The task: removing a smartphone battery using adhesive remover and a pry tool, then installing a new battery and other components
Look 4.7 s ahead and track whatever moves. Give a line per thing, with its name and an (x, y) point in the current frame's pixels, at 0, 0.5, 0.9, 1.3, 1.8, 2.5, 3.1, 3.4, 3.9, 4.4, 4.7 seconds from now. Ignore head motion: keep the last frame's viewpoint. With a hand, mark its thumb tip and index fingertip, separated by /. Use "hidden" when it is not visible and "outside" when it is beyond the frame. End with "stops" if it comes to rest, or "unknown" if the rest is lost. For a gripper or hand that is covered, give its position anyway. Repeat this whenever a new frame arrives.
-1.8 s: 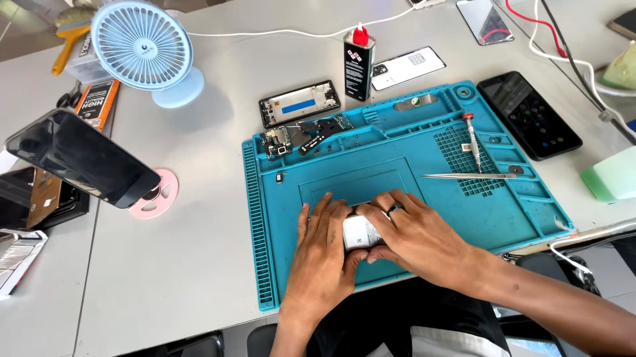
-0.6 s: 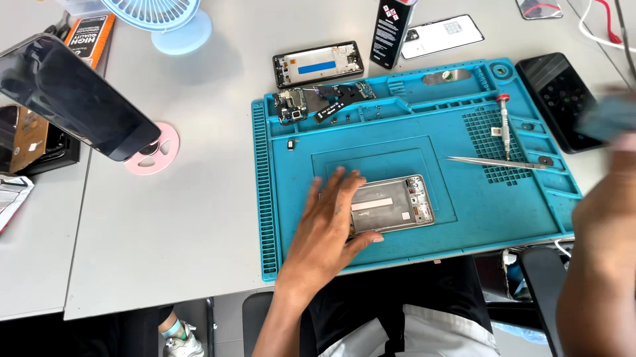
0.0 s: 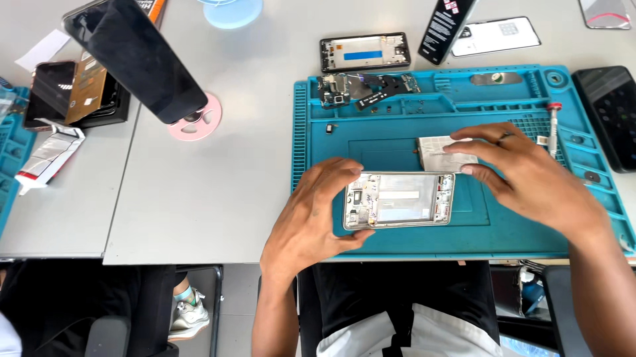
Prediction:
silver-white phone battery: (446, 155) (449, 158) (449, 158) (449, 158) (449, 158) (449, 158) (449, 158) (449, 158) (452, 163) (432, 211) (413, 236)
silver phone frame: (399, 200) (365, 194) (277, 114) (265, 45) (278, 48) stops
black phone frame with blue strip: (364, 53) (364, 53) (364, 53) (364, 53) (365, 55) outside (424, 222) (435, 232) (439, 217) (469, 219) (469, 219)
left hand: (369, 230)/(355, 174) (340, 229)/(282, 190) (257, 232)/(158, 208) (266, 229)/(191, 205) (280, 207)/(231, 177) (317, 195)/(274, 157) (381, 237)/(372, 178) (404, 271)/(390, 197) (399, 262)/(380, 184) (428, 239)/(406, 186) (408, 231)/(400, 228)
right hand: (462, 179)/(442, 153) (383, 218)/(371, 154) (284, 149)/(295, 101) (246, 79)/(270, 40) (349, 72)/(342, 30) (326, 34)/outside (455, 226)/(457, 179) (448, 269)/(446, 200) (454, 191)/(445, 138) (432, 212)/(432, 198) (420, 242)/(423, 206)

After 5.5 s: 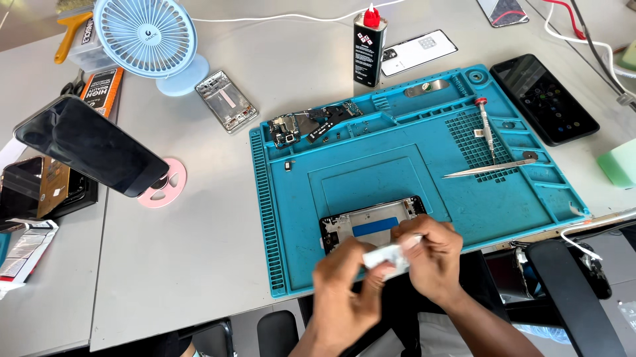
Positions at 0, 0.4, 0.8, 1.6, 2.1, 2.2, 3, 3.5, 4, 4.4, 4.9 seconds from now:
silver-white phone battery: (390, 257) (371, 242) (388, 227) (404, 221) (379, 230) (378, 231) (371, 233) stops
black phone frame with blue strip: (374, 226) (374, 226) (374, 226) (374, 226) (356, 229) (361, 230) (371, 233) stops
small black and silver phone module: (288, 166) (288, 166) (288, 166) (288, 166) (288, 166) (288, 166) (288, 166) (288, 166) (288, 166) (287, 169) (299, 214)
left hand: (389, 259)/(381, 264) (360, 236)/(355, 240) (384, 252)/(383, 224) (323, 233)/(298, 192) (353, 271)/(336, 212) (354, 269)/(337, 213) (350, 282)/(331, 211) (323, 276)/(299, 211) (314, 269)/(290, 211) (291, 260)/(269, 210) (289, 234)/(283, 215)
right hand: (400, 236)/(396, 237) (375, 253)/(377, 248) (416, 219)/(412, 240) (417, 246)/(406, 226) (385, 260)/(365, 233) (387, 261)/(364, 233) (353, 163)/(336, 144) (294, 149)/(271, 120) (294, 144)/(274, 114) (294, 170)/(283, 170) (303, 215)/(293, 210)

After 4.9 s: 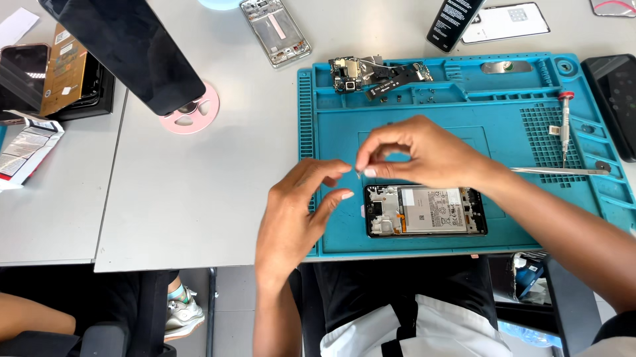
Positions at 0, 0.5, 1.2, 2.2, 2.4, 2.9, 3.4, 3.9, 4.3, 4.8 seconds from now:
black phone frame with blue strip: (425, 210) (425, 210) (425, 210) (425, 210) (425, 210) (425, 210) (441, 207) (433, 208) stops
metal tweezers: (556, 171) (556, 171) (556, 171) (556, 171) (556, 171) (556, 171) (563, 169) (454, 188) (444, 190) (444, 192)
small black and silver phone module: (359, 174) (387, 181) (383, 209) (379, 207) (379, 208) hidden hidden hidden hidden hidden
left hand: (350, 193)/(348, 171) (364, 203)/(367, 186) (342, 193)/(327, 178) (353, 196)/(341, 180) (354, 197)/(344, 182) (363, 210)/(364, 199) (417, 244)/(394, 182) (397, 246)/(392, 210) (396, 244)/(388, 208) (397, 245)/(382, 208)
right hand: (365, 175)/(355, 168) (392, 183)/(374, 180) (389, 210)/(381, 207) (383, 207)/(379, 204) (384, 208)/(387, 208) (394, 219)/(389, 206) (544, 179)/(548, 168) (436, 193)/(429, 194) (434, 190)/(419, 195) (428, 196)/(417, 196)

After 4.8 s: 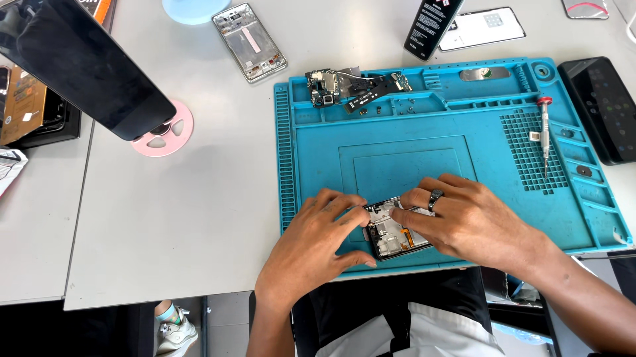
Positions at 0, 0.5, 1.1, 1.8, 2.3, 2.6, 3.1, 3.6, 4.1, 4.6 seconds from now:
black phone frame with blue strip: (413, 224) (414, 224) (414, 223) (411, 197) (387, 196) (374, 217) (373, 215) (375, 214) stops
metal tweezers: (421, 211) (421, 213) (422, 208) (452, 173) (491, 179) (527, 205) (485, 261) (487, 261) (481, 270) (484, 260)
left hand: (378, 265)/(362, 227) (378, 262)/(360, 233) (379, 263)/(363, 228) (379, 218)/(361, 189) (429, 250)/(368, 187) (369, 255)/(362, 218) (420, 255)/(420, 212) (421, 246)/(424, 212) (424, 244)/(423, 210) (422, 240)/(425, 208)
right hand: (407, 213)/(396, 214) (409, 206)/(411, 219) (410, 203)/(404, 215) (450, 194)/(431, 181) (486, 201)/(465, 177) (476, 213)/(448, 200) (450, 239)/(451, 241) (443, 241)/(448, 241) (436, 245)/(441, 241) (440, 240)/(443, 236)

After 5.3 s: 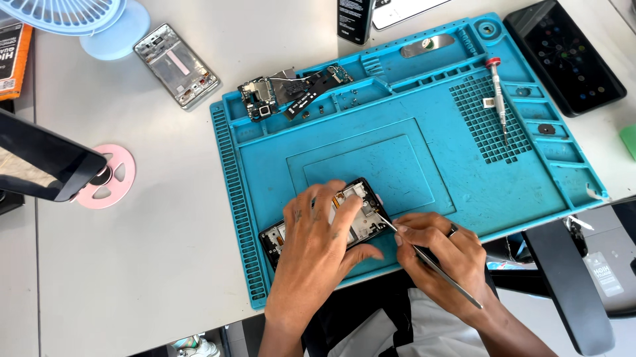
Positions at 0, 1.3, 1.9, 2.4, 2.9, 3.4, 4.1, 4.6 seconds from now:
black phone frame with blue strip: (324, 226) (364, 210) (364, 210) (369, 205) stops
metal tweezers: (432, 263) (441, 143) stops
tiny dark camera module: (306, 115) (306, 115) (308, 113) (407, 215) (403, 215) (400, 216) hidden hidden
left hand: (381, 251)/(359, 204) (274, 258)/(270, 259) (293, 235)/(277, 237) (365, 243)/(344, 208) stops
right hand: (400, 235)/(402, 239) (327, 103)/(316, 108) (324, 114)/(321, 118) (419, 222)/(407, 214) (409, 221)/(400, 216) (413, 220)/(401, 214) (409, 212)/(408, 215) (415, 200)/(404, 212)

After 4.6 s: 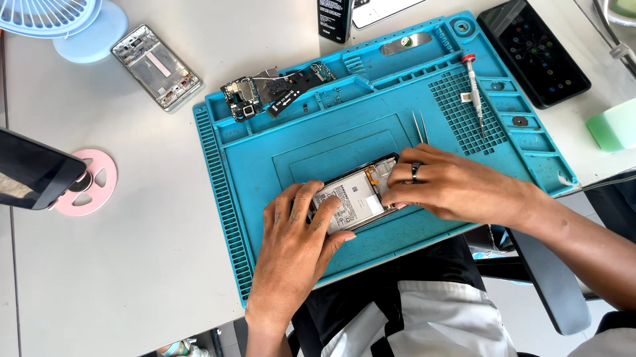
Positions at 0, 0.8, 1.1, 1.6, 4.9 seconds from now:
left hand: (353, 235)/(335, 203) (355, 235)/(336, 203) (354, 235)/(337, 203) (354, 235)/(337, 203) outside
right hand: (402, 191)/(392, 203) (399, 209)/(391, 209) (399, 208)/(391, 205) (420, 205)/(396, 203) (343, 348)/(312, 314)

